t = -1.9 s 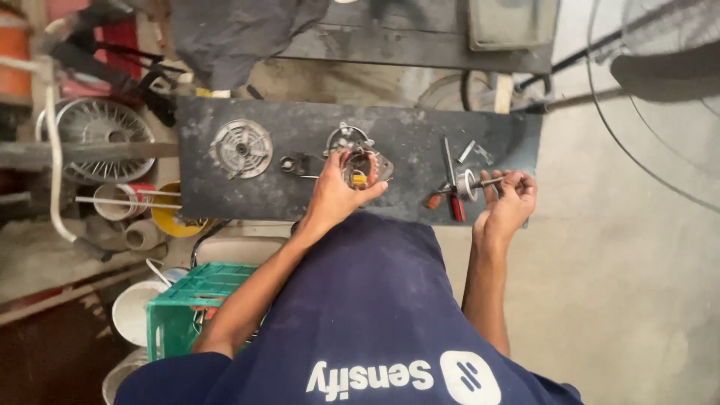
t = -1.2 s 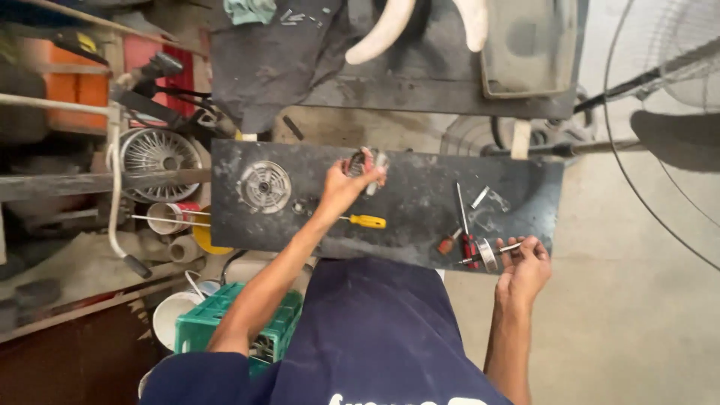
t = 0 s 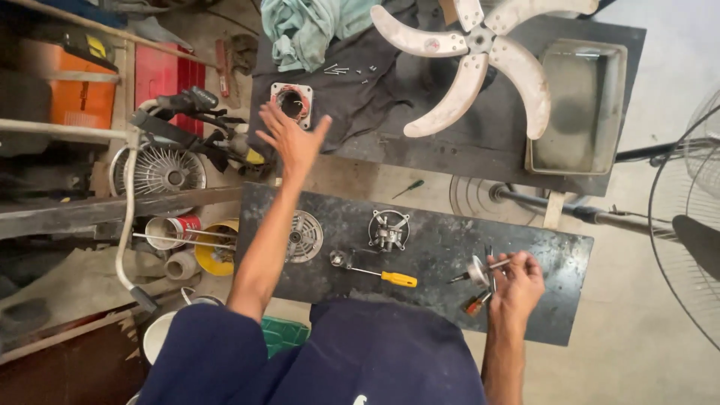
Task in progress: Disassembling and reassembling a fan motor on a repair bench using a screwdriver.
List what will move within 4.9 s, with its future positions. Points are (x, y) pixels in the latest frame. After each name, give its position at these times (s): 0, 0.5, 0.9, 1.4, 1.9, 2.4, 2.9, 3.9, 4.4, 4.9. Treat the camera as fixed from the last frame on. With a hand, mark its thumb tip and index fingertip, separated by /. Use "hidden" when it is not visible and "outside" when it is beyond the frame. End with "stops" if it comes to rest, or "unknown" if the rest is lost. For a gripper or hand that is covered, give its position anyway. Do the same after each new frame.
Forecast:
motor rotor with steel shaft: (477, 271) (394, 241) (275, 109) (287, 103) (287, 95) (290, 104) stops
metal motor end housing with gearbox: (388, 231) (388, 231) (388, 231) (388, 231) (388, 231) (388, 231) (392, 223) (423, 252) (433, 248) (441, 250)
black plastic pivot joint: (341, 260) (341, 260) (341, 260) (341, 260) (341, 260) (341, 260) (341, 260) (386, 265) (382, 270) (393, 262)
left hand: (330, 121)/(272, 104) (413, 258)/(398, 231) (300, 107)/(269, 96) (306, 108)/(278, 87) (304, 104)/(275, 77) (285, 181)/(264, 170) (292, 261)/(267, 248) (409, 305)/(390, 277) (406, 312)/(394, 282) (419, 311)/(408, 281)
right hand: (524, 253)/(523, 255) (413, 209)/(418, 206) (448, 224)/(448, 221) (481, 226)/(479, 222) (481, 243)/(479, 237) (451, 239)/(461, 229) (381, 268)/(386, 232) (447, 278)/(444, 271) (460, 282)/(458, 267) (448, 296)/(462, 271)

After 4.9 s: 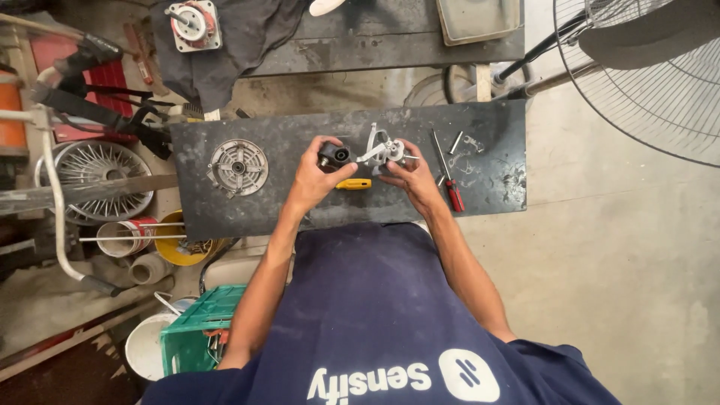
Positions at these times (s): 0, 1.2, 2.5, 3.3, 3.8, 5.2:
metal motor end housing with gearbox: (386, 152) (382, 124) (369, 136) (365, 131) (368, 129) (380, 128)
black plastic pivot joint: (333, 156) (325, 127) (317, 137) (299, 141) (308, 126) (321, 196)
left hand: (355, 170)/(339, 146) (335, 129)/(327, 108) (321, 150)/(314, 126) (308, 153)/(303, 131) (307, 135)/(289, 107) (311, 212)/(305, 176)
right hand: (387, 163)/(397, 140) (376, 145)/(398, 107) (369, 158)/(381, 116) (362, 156)/(375, 110) (368, 155)/(395, 118) (379, 153)/(412, 120)

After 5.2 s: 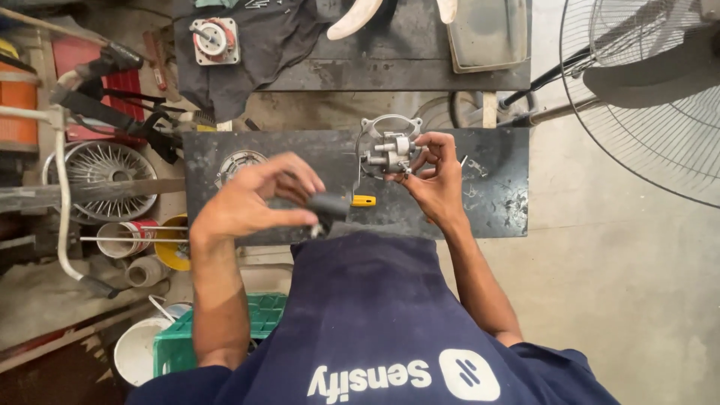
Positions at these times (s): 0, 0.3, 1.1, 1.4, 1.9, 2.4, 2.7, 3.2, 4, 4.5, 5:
metal motor end housing with gearbox: (389, 147) (383, 149) (396, 145) (372, 159) (391, 152) (385, 157) (392, 152) (384, 157) (381, 152) (389, 159) (379, 162)
black plastic pivot joint: (327, 210) (322, 171) (324, 170) (314, 113) (335, 189) (329, 139) (333, 202) (328, 216) (321, 134) (337, 212) (320, 139)
left hand: (319, 227)/(315, 192) (324, 190)/(314, 156) (321, 191)/(298, 161) (307, 124)/(277, 112) (332, 205)/(317, 179) (325, 149)/(306, 128) (326, 218)/(308, 188) (320, 233)/(306, 204) (314, 149)/(282, 135) (329, 225)/(316, 204) (317, 154)/(290, 139)
right hand: (387, 172)/(421, 143) (384, 175)/(418, 133) (390, 173)/(422, 134) (391, 188)/(399, 147) (424, 142)/(421, 142) (418, 148)/(414, 148) (425, 145)/(420, 143) (418, 150)/(413, 148) (410, 149)/(405, 149) (421, 143)/(417, 143) (408, 155)/(403, 158)

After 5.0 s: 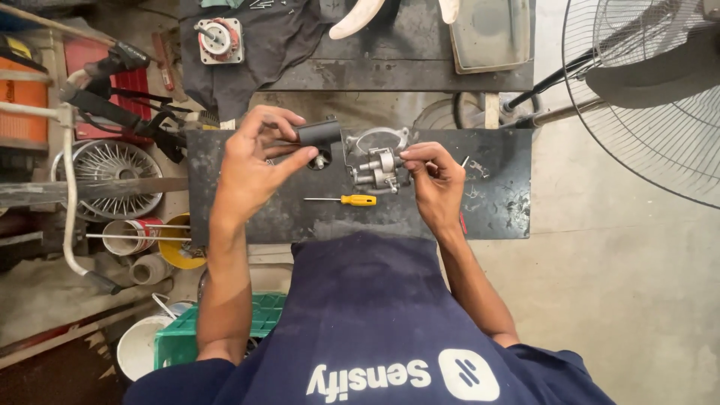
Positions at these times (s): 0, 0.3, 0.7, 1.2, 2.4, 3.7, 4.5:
metal motor end housing with gearbox: (378, 160) (384, 155) (393, 152) (374, 186) (388, 194) (383, 201) (376, 200)
black plastic pivot joint: (318, 136) (333, 156) (341, 223) (341, 210) (365, 226) (367, 235) (355, 237)
left hand: (315, 151)/(288, 136) (326, 170)/(309, 155) (337, 230)/(340, 177) (382, 236)/(366, 186) (374, 212)/(368, 200) (349, 213)/(358, 209) (344, 205)/(355, 202)
right hand: (406, 153)/(402, 156) (415, 149)/(411, 150) (421, 147)/(419, 148) (403, 191)/(401, 193) (423, 187)/(426, 198) (424, 197)/(432, 210) (414, 201)/(413, 201)

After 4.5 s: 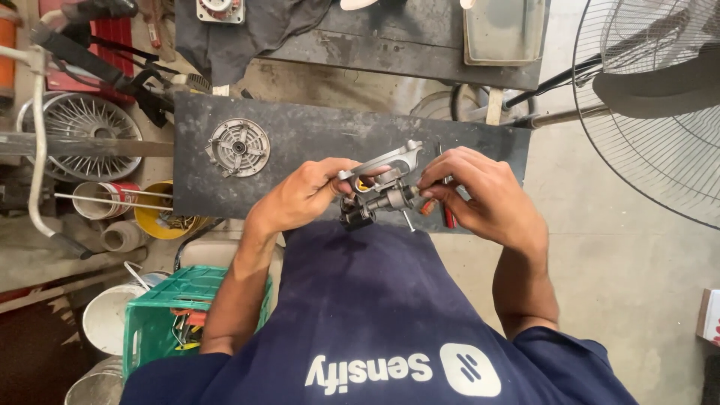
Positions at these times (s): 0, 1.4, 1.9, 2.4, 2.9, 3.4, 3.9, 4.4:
metal motor end housing with gearbox: (382, 181) (414, 133) (440, 118) (432, 125) (440, 121) (431, 122) (417, 138) (412, 148)
black plastic pivot joint: (357, 217) (395, 179) (351, 185) (364, 213) (345, 165) (362, 206) (336, 133) (345, 153)
left hand: (348, 183)/(358, 181) (371, 170)/(383, 130) (373, 210)/(367, 173) (373, 234)/(373, 201) (359, 182)/(352, 145) (376, 231)/(376, 196) (357, 137)/(351, 125) (373, 156)/(349, 145)
right hand: (423, 185)/(422, 185) (422, 147)/(418, 145) (469, 122)/(466, 123) (466, 127)/(463, 125) (471, 126)/(469, 126) (466, 129)/(464, 125) (452, 135)/(448, 134) (446, 146)/(442, 144)

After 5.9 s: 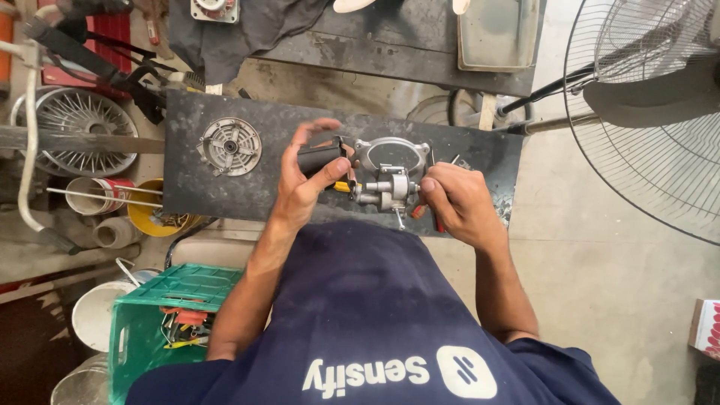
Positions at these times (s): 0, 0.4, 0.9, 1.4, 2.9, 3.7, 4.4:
metal motor end housing with gearbox: (389, 174) (387, 185) (387, 186) (387, 186) (390, 172) (415, 155) (412, 165)
black plastic pivot joint: (321, 159) (318, 166) (316, 168) (317, 168) (306, 211) (324, 228) (324, 203)
left hand: (345, 160)/(333, 126) (347, 175)/(343, 147) (345, 180)/(341, 153) (347, 182)/(343, 153) (352, 232)/(330, 182) (353, 246)/(342, 208) (359, 198)/(358, 190)
right hand: (427, 178)/(423, 204) (422, 189)/(422, 217) (419, 199)/(417, 211) (422, 191)/(429, 229) (426, 174)/(425, 209) (455, 165)/(445, 199) (448, 178)/(440, 211)

